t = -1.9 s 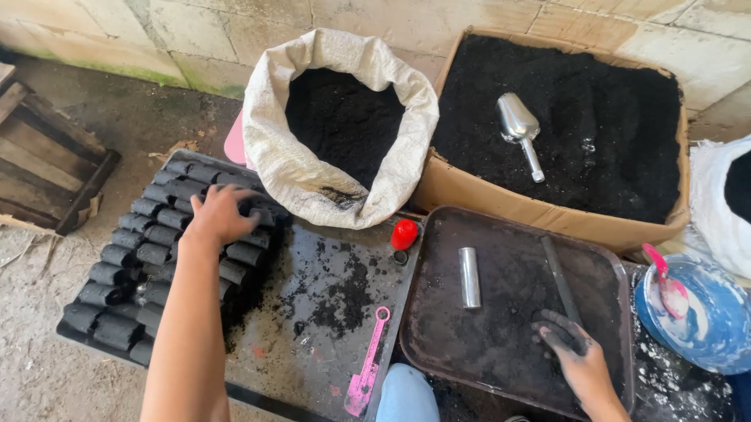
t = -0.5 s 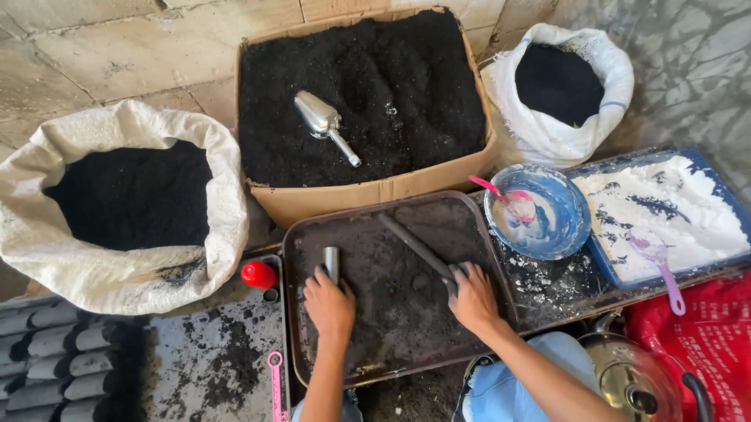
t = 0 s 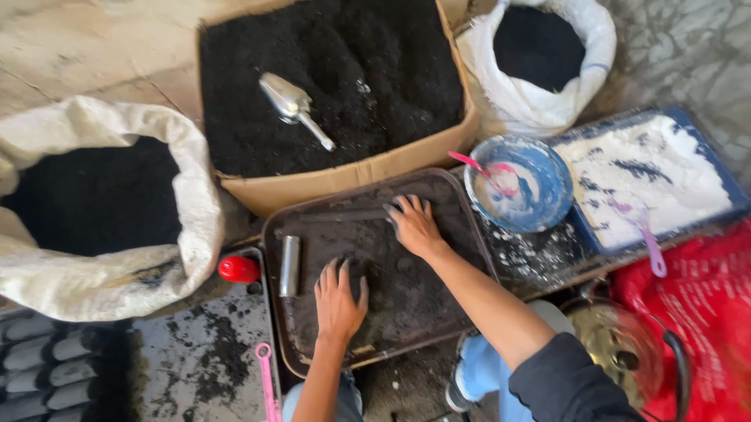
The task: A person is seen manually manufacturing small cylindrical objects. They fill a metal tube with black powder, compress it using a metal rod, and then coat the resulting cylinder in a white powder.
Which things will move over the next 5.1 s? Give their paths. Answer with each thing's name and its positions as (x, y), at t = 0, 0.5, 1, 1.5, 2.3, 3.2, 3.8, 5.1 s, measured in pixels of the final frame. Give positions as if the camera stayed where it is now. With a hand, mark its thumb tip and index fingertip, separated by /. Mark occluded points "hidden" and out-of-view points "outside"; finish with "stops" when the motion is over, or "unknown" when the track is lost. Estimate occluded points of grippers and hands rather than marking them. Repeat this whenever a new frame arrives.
long dark rod: (361, 216) (385, 215) stops
left hand: (363, 281)/(348, 262) (414, 278)/(399, 243) (416, 271)/(418, 239) (442, 269)/(446, 235) (366, 243)/(365, 222) (361, 289)/(344, 261) (388, 292)/(361, 257) (337, 285)/(335, 272)
right hand: (400, 225)/(390, 213) (395, 253)/(390, 239) (390, 256)/(398, 228) (366, 316)/(357, 332) (382, 282)/(374, 246) (372, 293)/(372, 247) (398, 326)/(364, 264) (371, 290)/(359, 279)

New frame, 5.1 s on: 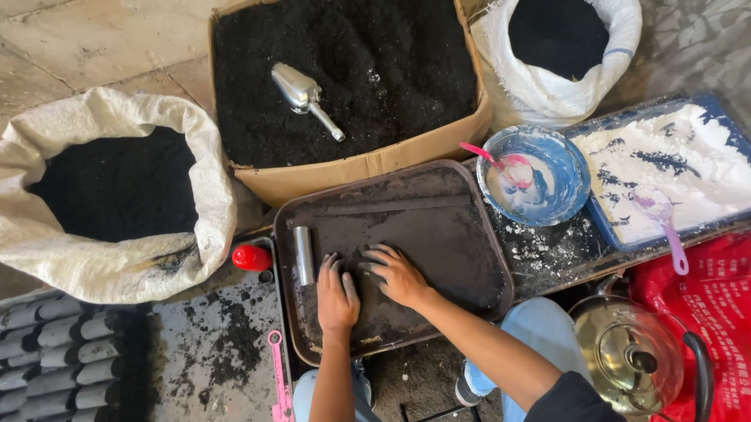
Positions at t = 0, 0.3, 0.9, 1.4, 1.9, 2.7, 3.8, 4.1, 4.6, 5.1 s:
shiny metal tube: (304, 256) (304, 256) (304, 256) (304, 256) (304, 256) (313, 244) (390, 248) (378, 250) (378, 244) (353, 238)
left hand: (345, 274)/(342, 261) (355, 275)/(351, 255) (349, 273)/(346, 257) (370, 280)/(358, 251) (363, 264)/(347, 235) (325, 258)/(301, 245) (400, 235)/(399, 242) (387, 238)/(388, 244) (382, 228)/(354, 224) (360, 260)/(356, 235)
right hand: (379, 280)/(366, 269) (384, 292)/(378, 243) (381, 300)/(371, 245) (373, 279)/(364, 258) (384, 307)/(371, 269) (395, 289)/(383, 276) (429, 200)/(431, 222) (425, 192)/(427, 216) (434, 186)/(433, 209) (436, 191)/(437, 214)

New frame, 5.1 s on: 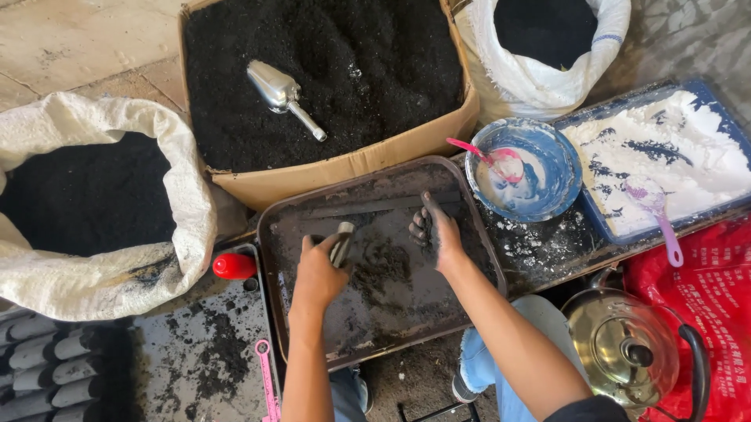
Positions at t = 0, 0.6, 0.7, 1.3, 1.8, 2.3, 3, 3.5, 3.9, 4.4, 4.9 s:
shiny metal tube: (340, 244) (343, 246) (335, 242) (352, 260) (369, 262) stops
left hand: (348, 266)/(343, 240) (349, 257)/(344, 236) (343, 255)/(337, 235) (376, 262)/(362, 249) (394, 254)/(381, 253) (383, 251)/(385, 252) (374, 245)/(383, 249) (384, 244)/(384, 260) (387, 246)/(385, 254) (384, 245)/(385, 258) (380, 248)/(385, 258)
right hand: (425, 191)/(426, 215) (434, 203)/(432, 222) (436, 202)/(433, 222) (437, 200)/(436, 220) (432, 201)/(430, 220) (368, 202)/(370, 233) (358, 258)/(343, 241) (405, 307)/(395, 246) (401, 282)/(394, 270) (412, 296)/(404, 293) (379, 259)/(368, 257)

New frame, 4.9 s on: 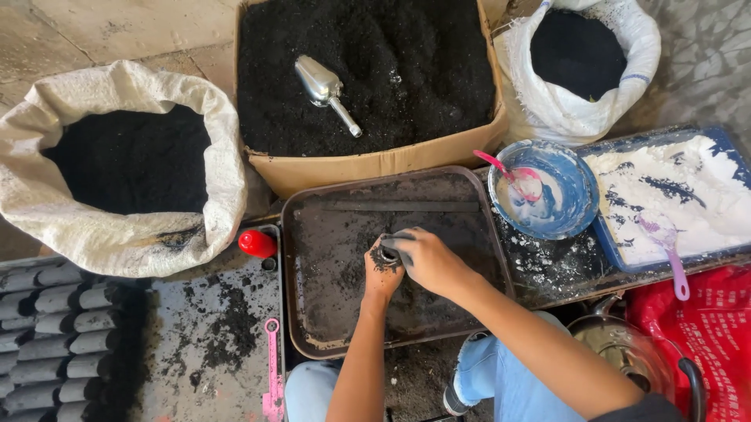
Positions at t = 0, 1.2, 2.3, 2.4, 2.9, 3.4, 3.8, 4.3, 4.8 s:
right hand: (399, 253)/(388, 249) (350, 322)/(343, 300) (393, 282)/(395, 247) (402, 279)/(400, 265) (425, 295)/(420, 282) (410, 247)/(399, 240) (413, 255)/(404, 246) (403, 326)/(409, 253) (405, 246)/(382, 230)

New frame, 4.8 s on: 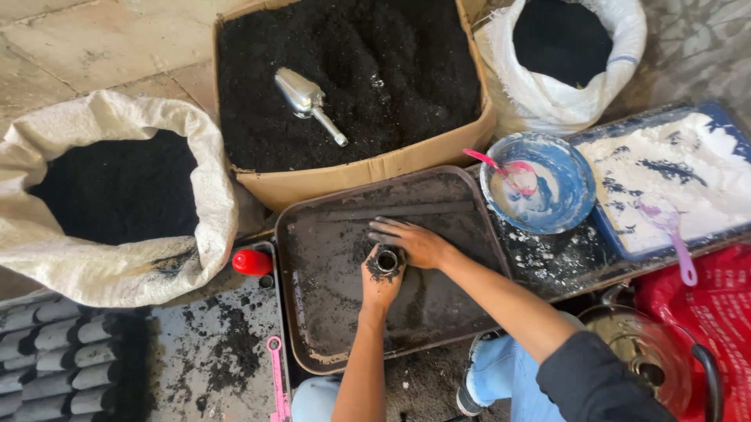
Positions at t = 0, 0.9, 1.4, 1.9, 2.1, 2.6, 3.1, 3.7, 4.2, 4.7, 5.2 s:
shiny metal tube: (386, 261) (389, 264) (389, 265) (389, 302) stops
long dark rod: (395, 212) (383, 195) stops
left hand: (403, 253)/(399, 261) (401, 254)/(399, 265) (404, 255)/(400, 267) (408, 286)/(402, 302) (407, 283)/(400, 296) (408, 280)/(403, 297) (407, 281)/(402, 297) (406, 281)/(401, 298) (407, 277)/(404, 294) (405, 277)/(403, 289) (398, 290)/(401, 293)
right hand: (401, 250)/(377, 236) (384, 207)/(376, 199) (395, 226)/(376, 217) (390, 240)/(378, 224) (372, 273)/(358, 239) (382, 266)/(375, 264) (374, 276)/(358, 270) (385, 244)/(373, 232) (406, 279)/(392, 263) (405, 272)/(401, 267) (401, 308)/(387, 302)

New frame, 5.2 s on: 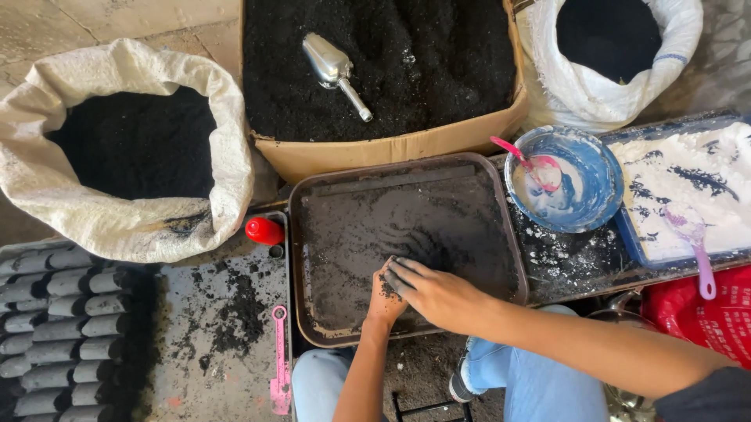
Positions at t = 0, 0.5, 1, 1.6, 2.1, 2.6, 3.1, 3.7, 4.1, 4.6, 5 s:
left hand: (406, 273)/(409, 276) (414, 267)/(409, 278) (412, 268)/(406, 281) (413, 267)/(408, 274) (414, 270)/(409, 276) (415, 269)/(410, 276) (418, 266)/(412, 275) (417, 270)/(415, 275) (413, 271)/(412, 276) (415, 265)/(414, 270) (400, 269)/(386, 257)
right hand: (410, 290)/(397, 283) (430, 300)/(446, 234) (433, 320)/(415, 249) (393, 336)/(394, 337) (444, 324)/(426, 318) (426, 268)/(413, 218) (401, 258)/(378, 236) (423, 261)/(412, 255) (425, 261)/(423, 262) (404, 262)/(400, 259) (399, 295)/(388, 282)

